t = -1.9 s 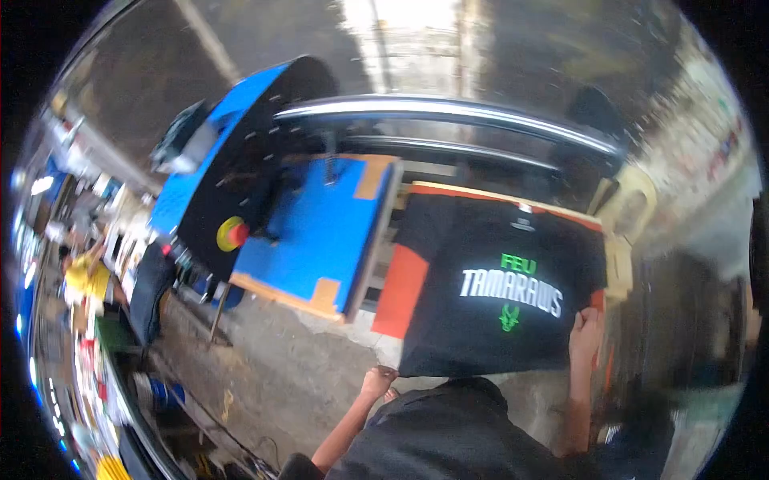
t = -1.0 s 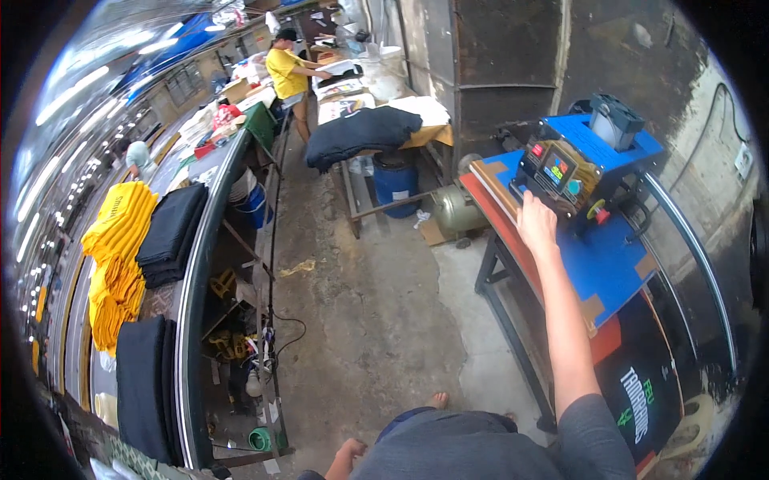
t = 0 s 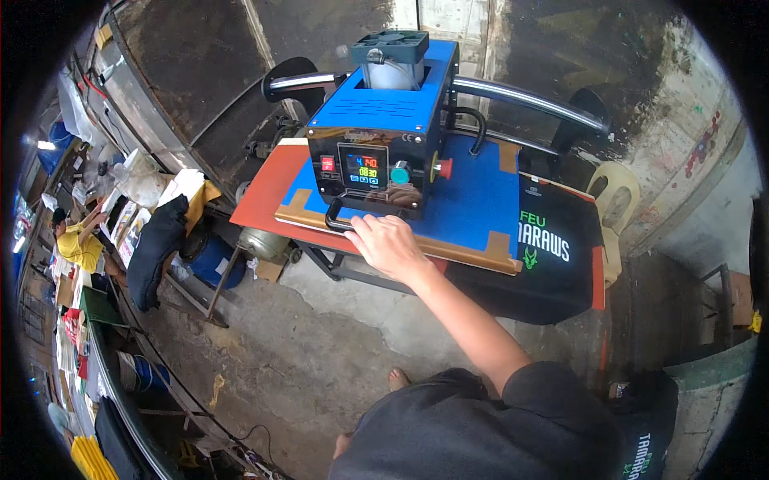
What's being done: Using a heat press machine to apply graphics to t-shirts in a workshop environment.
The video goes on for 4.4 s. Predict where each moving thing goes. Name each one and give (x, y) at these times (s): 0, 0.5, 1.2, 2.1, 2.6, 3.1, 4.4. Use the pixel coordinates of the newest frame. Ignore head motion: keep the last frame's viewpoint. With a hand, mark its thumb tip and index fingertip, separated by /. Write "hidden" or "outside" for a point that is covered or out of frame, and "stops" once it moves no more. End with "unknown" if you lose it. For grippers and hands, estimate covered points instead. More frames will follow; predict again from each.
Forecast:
blue heat press head: (396, 150) (477, 167) (539, 176) (463, 175) stops
black FEU Tamaraws t-shirt: (156, 250) (156, 250) (156, 250) (156, 250) (156, 250) (156, 250) (137, 253)
left hand: (354, 422)/(355, 422) (401, 391)/(399, 387) (409, 405)/(407, 405) (361, 406)/(361, 408) (316, 404)/(318, 406) (231, 372)/(235, 370) (101, 254)/(104, 248)
right hand: (351, 237)/(358, 227) (481, 235)/(486, 216) (565, 249)/(610, 228) (609, 236)/(629, 228) (405, 178)/(403, 158) (205, 194)/(201, 190) (163, 242)/(154, 224)

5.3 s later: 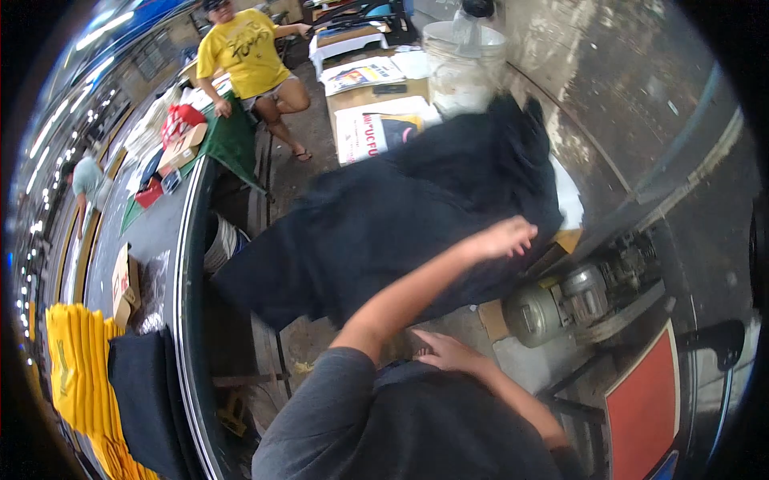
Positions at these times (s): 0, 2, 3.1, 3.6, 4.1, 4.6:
black FEU Tamaraws t-shirt: (396, 222) (437, 242) (438, 257) (436, 259) (431, 266) (432, 264)
left hand: (532, 235)/(523, 240) (343, 260)/(337, 256) (433, 347)/(428, 345) (366, 269)/(372, 265) (369, 200)/(366, 201) (442, 344)/(449, 338)
right hand: (419, 358)/(419, 336) (529, 400)/(523, 399) (510, 408)/(506, 406) (510, 397)/(508, 395) (502, 405)/(501, 404) (483, 326)/(478, 282)

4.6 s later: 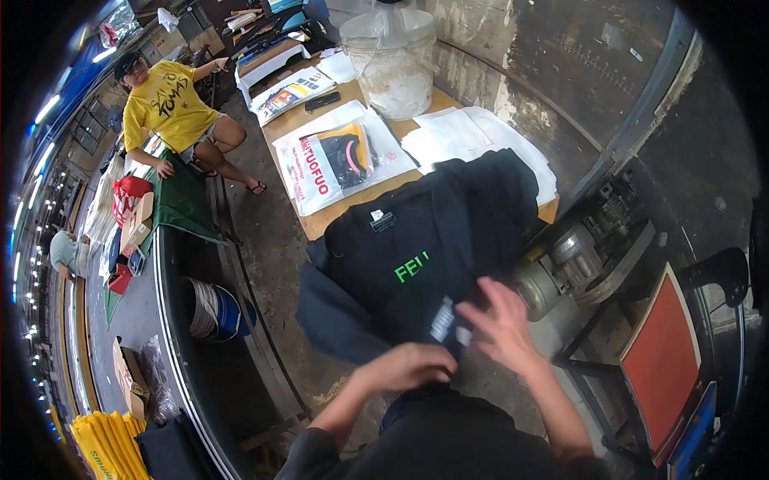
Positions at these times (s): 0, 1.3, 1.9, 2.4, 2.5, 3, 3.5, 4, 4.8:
black FEU Tamaraws t-shirt: (415, 294) (606, 443) (626, 425) (648, 391) (654, 367) (631, 351) (623, 354) (624, 350) (594, 368)
left hand: (444, 379)/(450, 371) (606, 359)/(614, 350) (650, 296)/(653, 284) (675, 238)/(678, 226) (681, 245)/(684, 232) (614, 340)/(611, 334) (605, 335)/(602, 333) (646, 387)/(656, 372) (618, 348)/(619, 327)

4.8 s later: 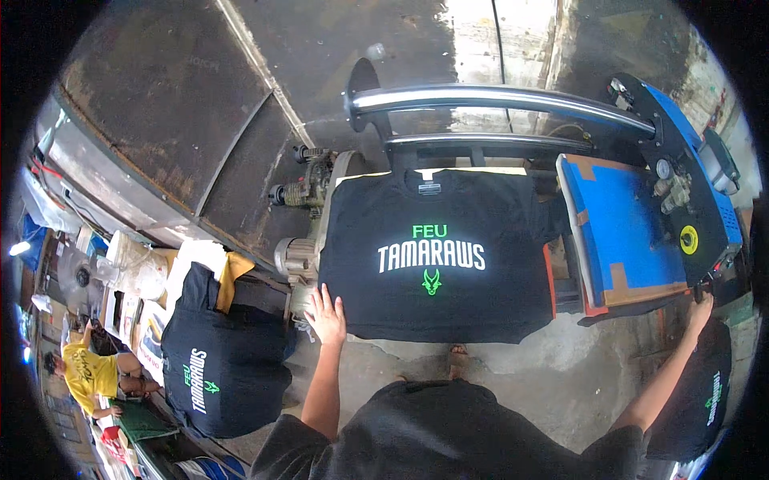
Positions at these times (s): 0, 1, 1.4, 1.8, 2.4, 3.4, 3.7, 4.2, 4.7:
blue heat press head: (661, 210) (534, 199) (477, 200) (444, 189) (444, 189) (444, 189) hidden hidden hidden
black FEU Tamaraws t-shirt: (625, 312) (625, 312) (625, 312) (625, 312) (625, 312) (697, 303) hidden hidden hidden
left hand: (338, 299)/(322, 286) (333, 396)/(334, 397) (337, 406)/(342, 403) (335, 412)/(339, 405) (374, 371)/(378, 368) (617, 310)/(606, 310) (664, 384)/(664, 384) outside unknown
right hand: (696, 299)/(702, 292) (597, 310)/(587, 318) (496, 320)/(494, 311) (464, 299)/(506, 271) (448, 330)/(502, 293) (607, 425)/(609, 416) (639, 423)/(629, 421) outside unknown

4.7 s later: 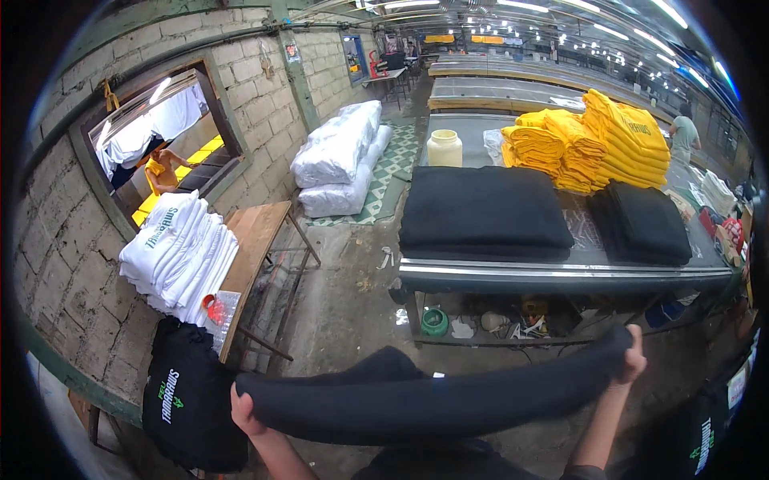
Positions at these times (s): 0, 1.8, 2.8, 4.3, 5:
black FEU Tamaraws t-shirt: (433, 402) (507, 213) (600, 217) hidden hidden
left hand: (244, 388)/(253, 374) (426, 226)/(438, 216) (574, 264)/(576, 272) (343, 475)/(344, 474) (244, 455)/(246, 456)
right hand: (622, 354)/(617, 330) (659, 284)/(658, 270) (650, 251)/(651, 252) (294, 377)/(294, 379) (165, 367)/(162, 360)

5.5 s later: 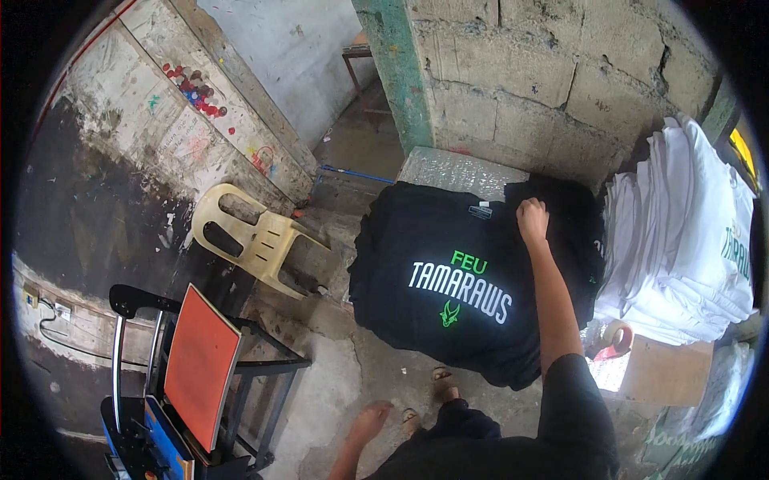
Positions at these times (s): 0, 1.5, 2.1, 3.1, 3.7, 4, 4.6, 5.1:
black FEU Tamaraws t-shirt: (463, 288) (414, 360) (289, 414) (238, 440) (211, 421) (210, 358) (222, 361) (235, 369)
left hand: (387, 411)/(390, 406) (313, 388)/(304, 379) (185, 444)/(191, 441) outside (166, 479)/(155, 477) (148, 404)/(139, 400) (221, 442)/(219, 444) (230, 452)/(227, 454)
right hand: (520, 208)/(526, 210) (503, 280)/(504, 265) (244, 363)/(245, 351) (204, 312)/(189, 310) (195, 237)/(190, 227) (168, 257)/(161, 243) (258, 326)/(272, 323) (301, 350)/(306, 347)

